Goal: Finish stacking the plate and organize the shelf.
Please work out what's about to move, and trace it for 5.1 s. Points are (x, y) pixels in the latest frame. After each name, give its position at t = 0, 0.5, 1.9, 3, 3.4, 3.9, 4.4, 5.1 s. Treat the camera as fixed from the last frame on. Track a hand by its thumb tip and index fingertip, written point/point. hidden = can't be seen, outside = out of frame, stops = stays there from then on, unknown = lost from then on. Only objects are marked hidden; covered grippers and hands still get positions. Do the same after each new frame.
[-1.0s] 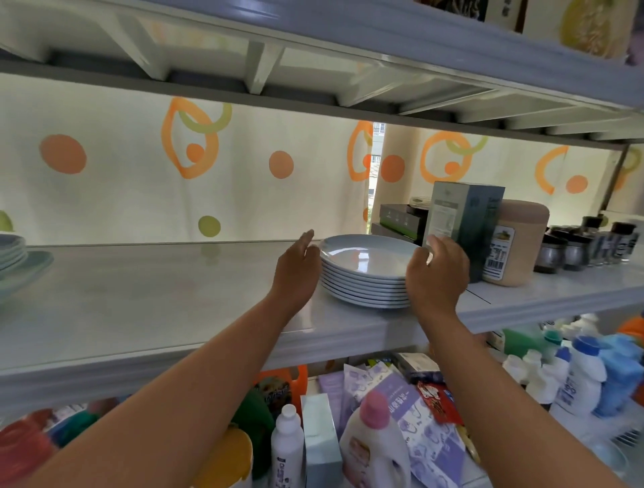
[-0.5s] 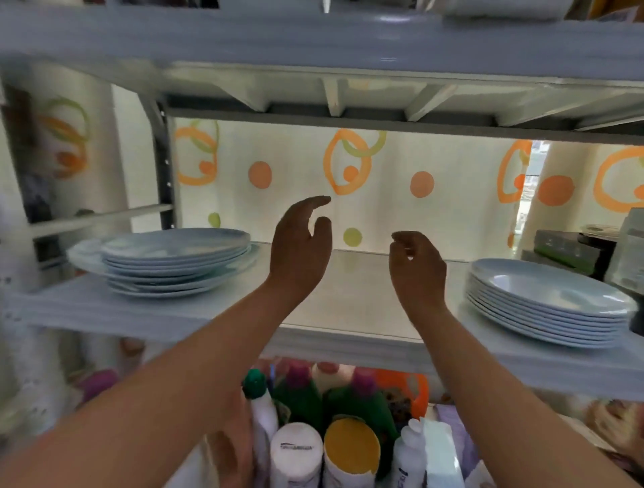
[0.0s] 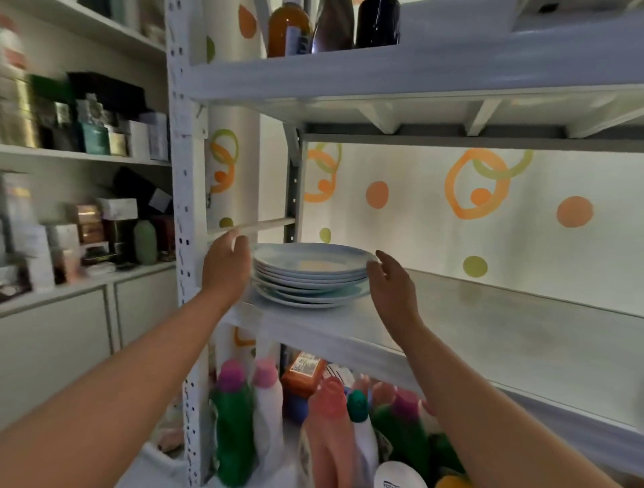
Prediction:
stack of large pale blue plates: (311, 274) (311, 274) (308, 275) (305, 276) (304, 276) (306, 275) (306, 275) (385, 282)
left hand: (238, 236)/(242, 230) (233, 246)/(242, 247) (236, 245)/(242, 244) (257, 267)/(251, 252) (262, 264)/(266, 265) (261, 250)/(266, 256) (251, 258)/(255, 261) (330, 266)/(342, 266)
right hand: (372, 260)/(376, 250) (392, 264)/(392, 264) (387, 269)/(368, 268) (357, 270)/(348, 270) (360, 267)/(357, 259) (362, 264)/(352, 264) (362, 270)/(355, 276) (446, 283)/(437, 288)

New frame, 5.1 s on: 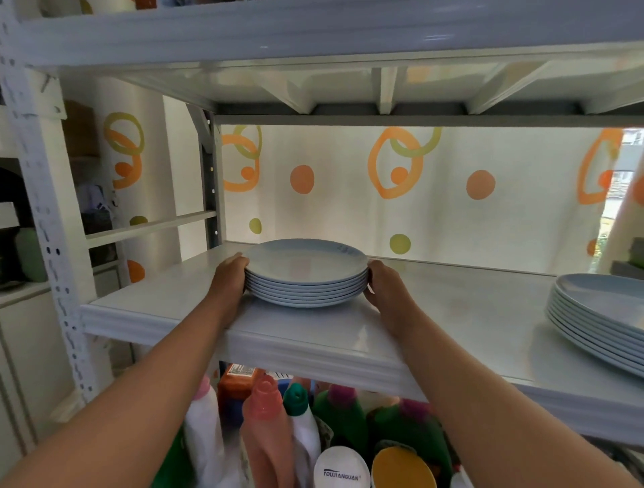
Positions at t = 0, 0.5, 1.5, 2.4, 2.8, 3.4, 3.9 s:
stack of large pale blue plates: (306, 272) (317, 274) stops
stack of smaller pale blue plates: (610, 321) (610, 321) (610, 321) (602, 319) (514, 297) (443, 281) (438, 279)
left hand: (247, 261)/(260, 259) (260, 255)/(275, 256) (468, 257)/(465, 231) (578, 298)/(565, 305) (484, 278)/(486, 286) (416, 264)/(404, 268) (414, 268)/(406, 276)
right hand: (367, 265)/(358, 271) (387, 267)/(375, 279) (539, 244)/(529, 231) outside (637, 309)/(621, 307) (526, 280)/(515, 282) (518, 280)/(502, 279)

